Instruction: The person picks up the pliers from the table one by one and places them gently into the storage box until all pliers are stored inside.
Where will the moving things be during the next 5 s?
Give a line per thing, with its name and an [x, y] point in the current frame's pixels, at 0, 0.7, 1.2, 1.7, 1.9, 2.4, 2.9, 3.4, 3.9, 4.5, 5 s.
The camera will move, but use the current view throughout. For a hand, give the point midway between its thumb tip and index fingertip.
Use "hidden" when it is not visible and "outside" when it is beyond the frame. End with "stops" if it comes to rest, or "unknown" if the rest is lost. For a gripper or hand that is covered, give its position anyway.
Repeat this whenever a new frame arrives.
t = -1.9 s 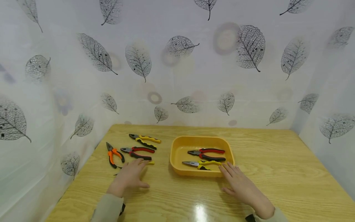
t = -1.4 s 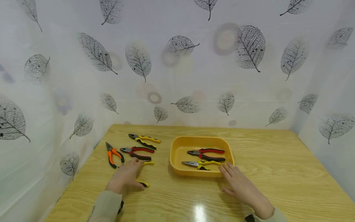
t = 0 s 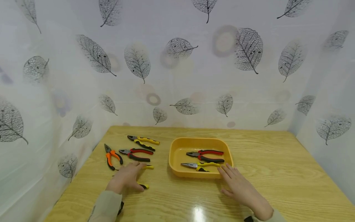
yellow and black long-nose pliers: [136, 175] [141, 168] [152, 163] [169, 158] [177, 157] [191, 155] [196, 155] [196, 160] [198, 162] stops
left hand: [146, 177] [152, 169] [162, 164] [179, 159] [186, 158] [200, 156] [207, 156] [207, 160] [207, 164] stops

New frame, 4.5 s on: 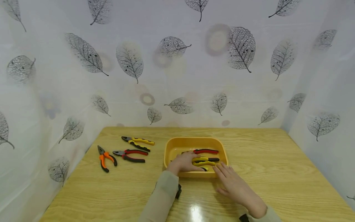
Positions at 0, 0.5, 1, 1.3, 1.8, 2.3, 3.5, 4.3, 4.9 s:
left hand: [203, 164] [202, 163] [201, 163] [200, 162] [199, 161] [199, 157] [184, 153] [157, 154] [145, 159]

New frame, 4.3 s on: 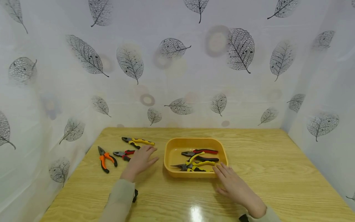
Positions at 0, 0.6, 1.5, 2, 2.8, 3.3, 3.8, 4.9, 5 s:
red and black pliers with silver jaws: [126, 155] [126, 155] [128, 155] [128, 155] [132, 158] [133, 159] [136, 155] [170, 146] [174, 146]
left hand: [157, 154] [145, 159] [138, 158] [139, 158] [144, 160] [146, 159] [148, 153] [184, 146] [187, 146]

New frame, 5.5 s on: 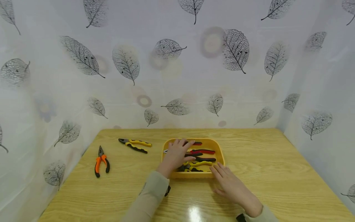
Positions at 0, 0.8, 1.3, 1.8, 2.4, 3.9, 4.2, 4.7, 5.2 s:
red and black pliers with silver jaws: [182, 150] [184, 159] [184, 161] [184, 162] stops
left hand: [195, 150] [197, 158] [198, 161] [198, 163] [197, 164] [189, 156] [178, 154] [160, 156] [150, 156]

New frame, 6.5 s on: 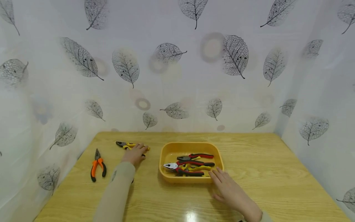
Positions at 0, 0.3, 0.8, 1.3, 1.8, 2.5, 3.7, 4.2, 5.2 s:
yellow and black combination pliers: [129, 147] [129, 147] [130, 154] [128, 160] [128, 160] [131, 157] [154, 145] [164, 145] [180, 150]
left hand: [147, 152] [147, 154] [150, 160] [151, 162] [150, 161] [151, 155] [173, 145] [184, 147] [199, 153]

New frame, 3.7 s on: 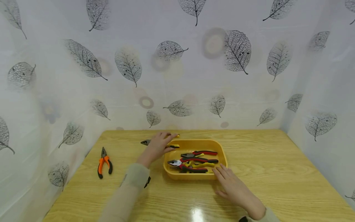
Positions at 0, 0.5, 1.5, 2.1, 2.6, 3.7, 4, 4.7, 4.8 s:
yellow and black combination pliers: [157, 142] [167, 143] [182, 147] [185, 150] [184, 152] [184, 153] [184, 153] stops
left hand: [176, 142] [187, 144] [202, 150] [204, 153] [204, 154] [202, 149] [202, 149] [204, 154] [204, 154]

